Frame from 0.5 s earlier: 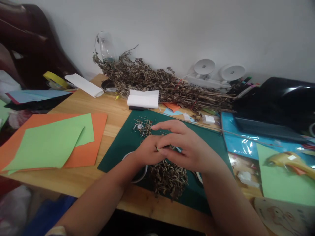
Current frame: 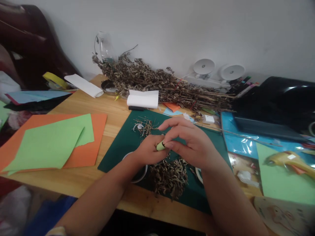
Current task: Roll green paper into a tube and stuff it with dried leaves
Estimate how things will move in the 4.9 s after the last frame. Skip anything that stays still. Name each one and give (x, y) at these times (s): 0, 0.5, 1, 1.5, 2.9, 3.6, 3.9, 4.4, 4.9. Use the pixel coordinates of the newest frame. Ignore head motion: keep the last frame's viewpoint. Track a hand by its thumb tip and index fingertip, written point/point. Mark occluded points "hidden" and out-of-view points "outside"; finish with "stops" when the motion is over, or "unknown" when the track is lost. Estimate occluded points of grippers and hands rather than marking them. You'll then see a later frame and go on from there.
pinch of dried leaves: hidden hidden hidden hidden (172, 133) (164, 140) (162, 141) (161, 139) (161, 138)
left hand: (168, 148)/(164, 150) (167, 147)/(163, 150) (168, 147)/(160, 150) (168, 145)/(159, 150) (167, 147)/(158, 149) (167, 149)/(159, 150) stops
right hand: (165, 143)/(164, 147) (171, 141)/(162, 142) (177, 138)/(174, 142) (181, 161)/(178, 157) (173, 135)/(171, 136) (171, 138)/(161, 140) (171, 140)/(158, 140) (169, 141)/(163, 144) (172, 142)/(162, 143)

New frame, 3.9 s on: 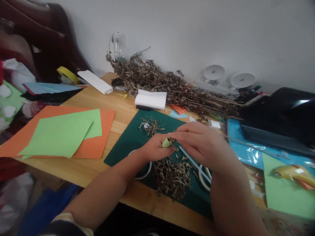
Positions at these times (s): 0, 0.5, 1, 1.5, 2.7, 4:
right hand: (181, 139)/(167, 138) (179, 140)/(172, 143) (181, 141)/(171, 142) (179, 138)/(174, 138) (174, 147)/(170, 146) (171, 149)/(169, 146)

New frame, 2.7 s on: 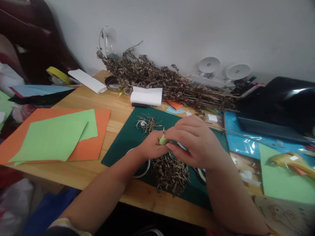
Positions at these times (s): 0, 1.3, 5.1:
right hand: (170, 143)/(167, 142) (168, 145)/(165, 143) (166, 149)/(164, 144)

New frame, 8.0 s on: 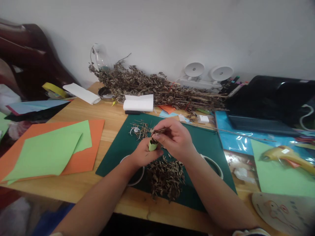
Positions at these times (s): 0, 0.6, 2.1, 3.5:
pinch of dried leaves: (155, 137) (153, 143) (158, 143) hidden
right hand: (154, 135)/(155, 132) (156, 142)/(153, 144) (167, 142)/(163, 144) (161, 150)/(153, 145)

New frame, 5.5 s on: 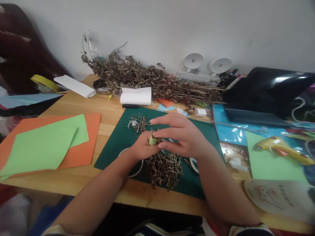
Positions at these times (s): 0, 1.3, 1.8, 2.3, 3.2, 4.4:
translucent hot glue stick: hidden (219, 49) (173, 99) (156, 110) (149, 115) (160, 114)

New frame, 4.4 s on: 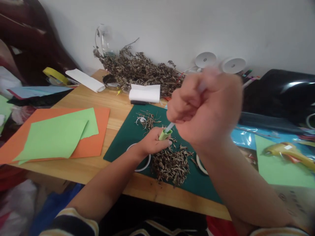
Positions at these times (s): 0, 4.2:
green paper tube: (164, 135) (149, 126)
left hand: (173, 143)/(163, 144) (136, 112)/(144, 115)

